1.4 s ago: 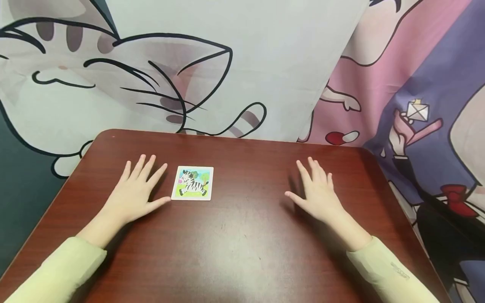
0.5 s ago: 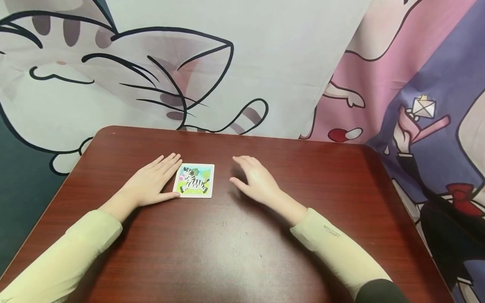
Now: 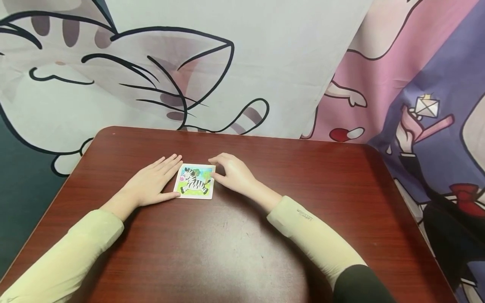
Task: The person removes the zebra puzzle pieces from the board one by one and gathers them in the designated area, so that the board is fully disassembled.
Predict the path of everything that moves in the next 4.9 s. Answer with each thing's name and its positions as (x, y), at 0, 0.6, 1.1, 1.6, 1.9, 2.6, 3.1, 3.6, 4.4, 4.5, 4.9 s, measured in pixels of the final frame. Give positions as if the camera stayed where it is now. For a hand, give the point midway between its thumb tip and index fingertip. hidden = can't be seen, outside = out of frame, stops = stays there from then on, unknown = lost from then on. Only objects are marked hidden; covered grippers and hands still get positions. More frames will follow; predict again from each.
blue corner puzzle piece with zebra head: (186, 171) (186, 171) (187, 171) (187, 171) (188, 170) (188, 169) (198, 162) (224, 161) (235, 167) stops
right hand: (209, 168) (193, 168) (187, 170) (186, 170) (185, 171) (185, 166) (198, 158) (223, 157) (235, 162) stops

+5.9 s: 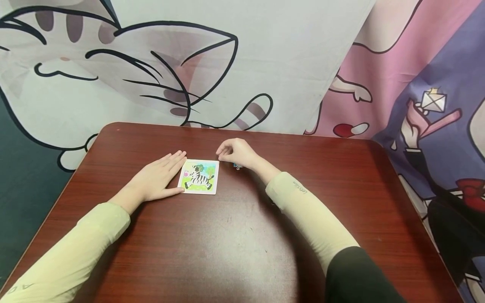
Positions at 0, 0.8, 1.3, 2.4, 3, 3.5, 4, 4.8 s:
right hand: (217, 157) (200, 163) (198, 166) (193, 168) (195, 168) stops

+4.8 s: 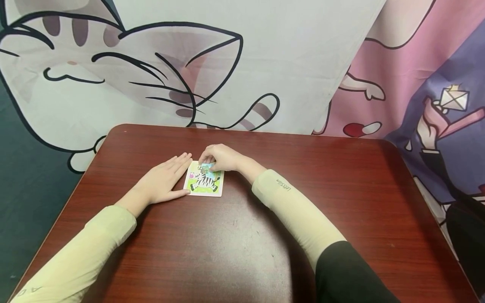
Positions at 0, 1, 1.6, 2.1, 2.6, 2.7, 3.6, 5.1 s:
blue and dark green edge puzzle piece: (205, 167) (206, 167) (218, 159) (243, 158) (259, 162) (262, 163) (263, 165) (265, 166)
right hand: (203, 167) (202, 164) (217, 155) (241, 154) (257, 158) (259, 159) (262, 161) (229, 160)

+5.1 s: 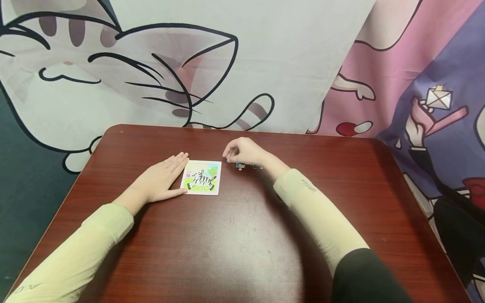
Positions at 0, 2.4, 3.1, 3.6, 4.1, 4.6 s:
right hand: (226, 159) (206, 170) stops

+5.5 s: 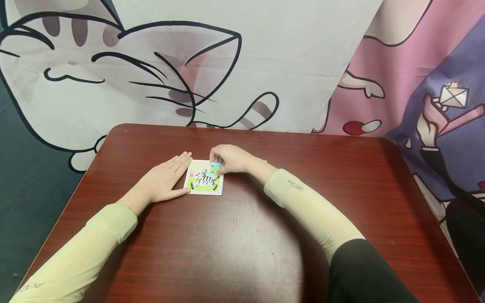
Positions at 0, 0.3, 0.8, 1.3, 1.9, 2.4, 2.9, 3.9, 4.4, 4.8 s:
light green and blue corner puzzle piece: (215, 167) (214, 167) (225, 159) (253, 156) (281, 159) (284, 164) stops
right hand: (213, 169) (211, 164) (223, 155) (252, 151) (280, 156) (284, 160) (283, 161) (275, 156) (250, 158) (227, 166)

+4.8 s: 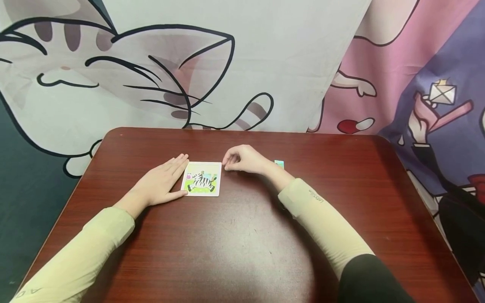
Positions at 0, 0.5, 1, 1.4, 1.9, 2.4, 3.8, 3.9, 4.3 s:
right hand: (224, 167) (210, 172) (200, 174) (194, 175) stops

